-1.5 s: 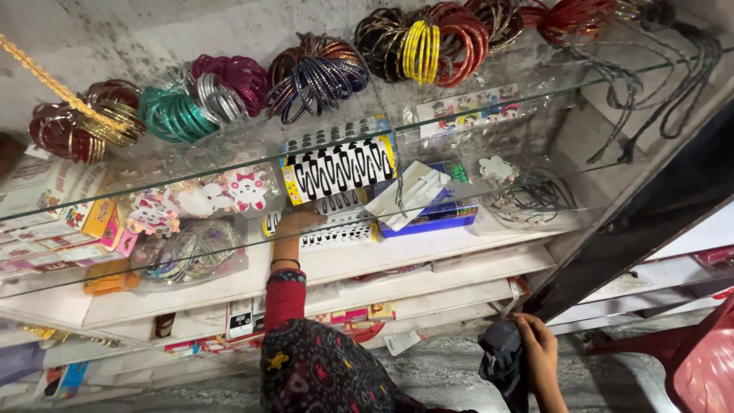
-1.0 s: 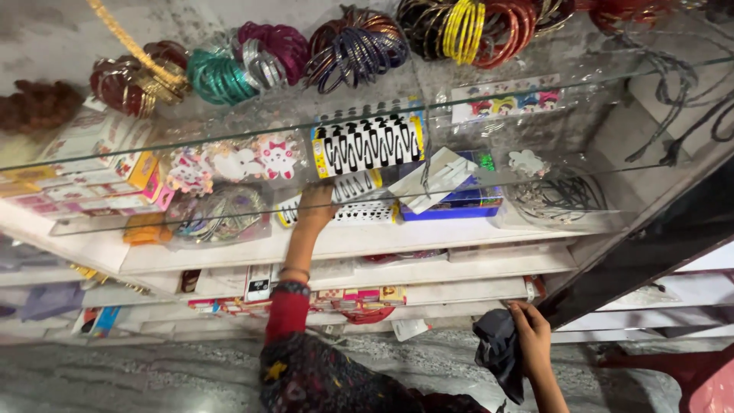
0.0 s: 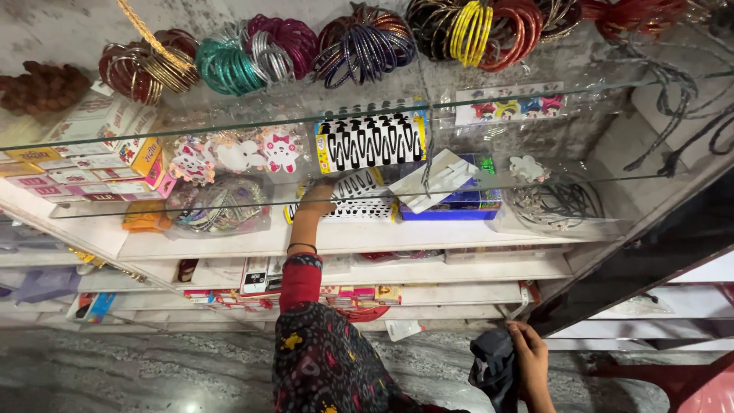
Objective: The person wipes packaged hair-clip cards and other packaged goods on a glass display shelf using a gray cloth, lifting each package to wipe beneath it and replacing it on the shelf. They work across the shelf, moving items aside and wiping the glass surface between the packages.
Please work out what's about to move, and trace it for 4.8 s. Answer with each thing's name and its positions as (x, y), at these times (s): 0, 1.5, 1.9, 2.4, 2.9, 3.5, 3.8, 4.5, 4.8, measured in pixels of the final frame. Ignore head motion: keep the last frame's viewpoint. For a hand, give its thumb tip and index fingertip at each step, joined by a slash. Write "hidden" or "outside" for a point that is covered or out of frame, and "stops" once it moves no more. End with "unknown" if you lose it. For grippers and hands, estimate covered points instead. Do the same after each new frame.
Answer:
gray cloth: (494, 365) (480, 335) (487, 338) (495, 327) (553, 284) (573, 195) (471, 169) (488, 171) (501, 170)
white hair-clip card with yellow ends: (337, 189) (464, 293) (473, 292) (485, 281) (539, 168) (531, 166) (523, 167) stops
left hand: (333, 205)/(336, 182) (456, 290)/(460, 284) (455, 302)/(461, 294) (456, 296)/(458, 288) (467, 212)/(478, 184) (466, 171)/(467, 154) (448, 167)/(451, 146) (464, 173)/(459, 158) (464, 174)/(461, 157)
right hand: (513, 327)/(508, 323) (500, 286)/(489, 286) (508, 290)/(498, 287) (522, 281)/(513, 285) (630, 268)/(594, 246) (572, 209)/(595, 186) (464, 191)/(456, 165) (491, 194)/(479, 170) (500, 197)/(495, 169)

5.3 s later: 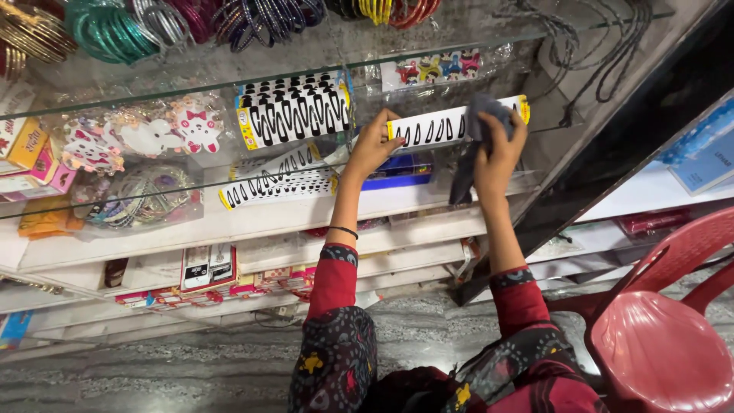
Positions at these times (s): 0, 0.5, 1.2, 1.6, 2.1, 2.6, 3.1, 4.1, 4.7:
gray cloth: (481, 132) (425, 142) (440, 133) (538, 112) (409, 144) (484, 153) (397, 151) (411, 135) (491, 151)
left hand: (405, 140)/(399, 124) (405, 139)/(398, 123) (402, 140)/(398, 124) (401, 138)/(398, 123) (395, 132)/(396, 118) (397, 129)/(396, 117) (392, 130)/(393, 118) (397, 130)/(399, 118) (389, 124)/(396, 116)
right hand: (481, 148)/(476, 117) (439, 156)/(421, 135) (451, 146)/(435, 129) (535, 133)/(532, 104) (405, 176)/(395, 153) (494, 156)/(486, 143) (398, 174)/(388, 164) (419, 163)/(403, 145) (510, 153)/(509, 128)

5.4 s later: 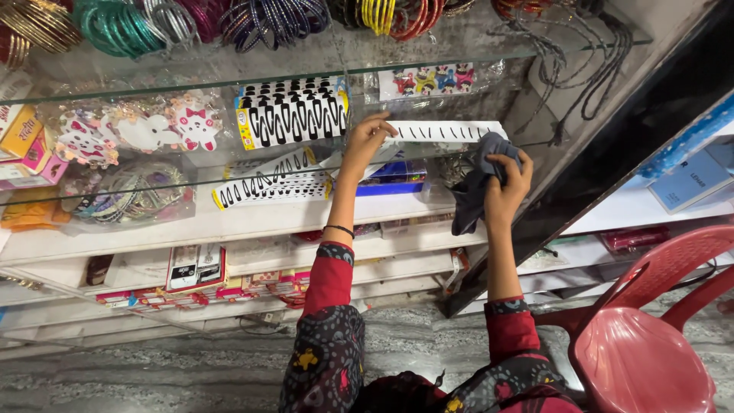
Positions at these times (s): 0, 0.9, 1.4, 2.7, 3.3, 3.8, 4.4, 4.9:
gray cloth: (479, 176) (470, 151) (398, 154) (483, 160) (503, 172) (493, 148) stops
white hair-clip card with yellow ends: (443, 133) (446, 135) (458, 133) (437, 127) (443, 132) (444, 99) stops
left hand: (384, 132)/(395, 130) (388, 145)/(396, 129) (389, 147)/(399, 128) (380, 138)/(385, 125) (379, 137)/(394, 143) (386, 115)/(377, 80) (389, 106)/(371, 86) (382, 107)/(367, 91)
right hand: (498, 180)/(495, 158) (468, 156)/(461, 136) (407, 168)/(395, 140) (498, 152)/(503, 121) (510, 139)/(497, 114) (504, 108)/(514, 81) (503, 108)/(505, 84) (508, 110)/(514, 83)

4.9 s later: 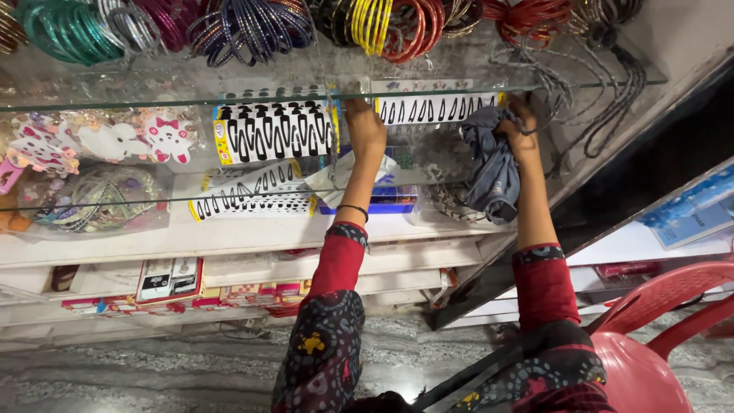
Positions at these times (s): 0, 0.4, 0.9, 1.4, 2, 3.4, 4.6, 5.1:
gray cloth: (491, 163) (493, 159) (495, 150) (493, 157) (497, 155) (486, 143) (491, 163) (465, 153)
white hair-clip card with yellow ends: (245, 190) (245, 190) (245, 190) (245, 190) (245, 190) (424, 219) (455, 148) (459, 145)
left hand: (375, 114)/(360, 97) (444, 308)/(451, 299) unknown
right hand: (503, 125)/(510, 97) (514, 117)/(524, 93) (524, 117)/(528, 98) (522, 121)/(524, 104) (526, 121)/(525, 103) (511, 125)/(517, 106) (510, 162)/(529, 137) (464, 178)/(468, 156)

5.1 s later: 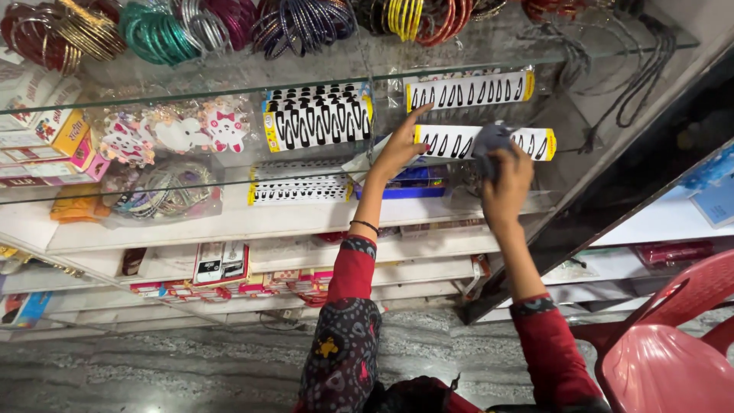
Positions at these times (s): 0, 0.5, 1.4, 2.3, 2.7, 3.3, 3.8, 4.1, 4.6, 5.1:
gray cloth: (491, 149) (468, 167) (463, 159) (433, 155) (489, 156) (504, 140) (502, 144) (501, 147) (468, 212) (464, 204)
left hand: (432, 150)/(433, 106) (425, 153)/(429, 109) (424, 151)/(433, 119) (418, 151)/(429, 133) stops
right hand: (490, 175)/(494, 152) (477, 182)/(469, 149) (472, 167)/(473, 146) (434, 160)/(426, 147) (497, 153)/(490, 130) (508, 152)/(497, 131) (481, 157)/(479, 133) (482, 154)/(479, 130) (464, 164)/(461, 142) (463, 162)/(463, 140)

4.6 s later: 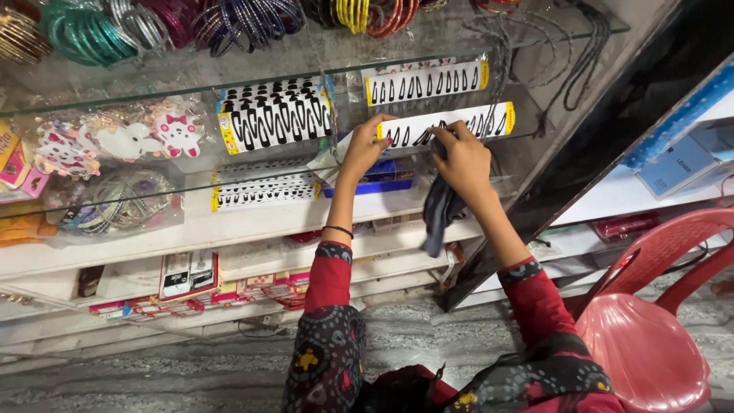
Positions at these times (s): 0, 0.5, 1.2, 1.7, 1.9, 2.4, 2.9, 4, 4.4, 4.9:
right hand: (434, 153)/(430, 132) (433, 151)/(431, 129) (441, 152)/(443, 126) (439, 154)/(439, 127) (439, 155)/(438, 128) (442, 155)/(450, 124) (444, 156)/(452, 125) (445, 156)/(449, 123) (443, 160)/(451, 123) (443, 157)/(456, 119)

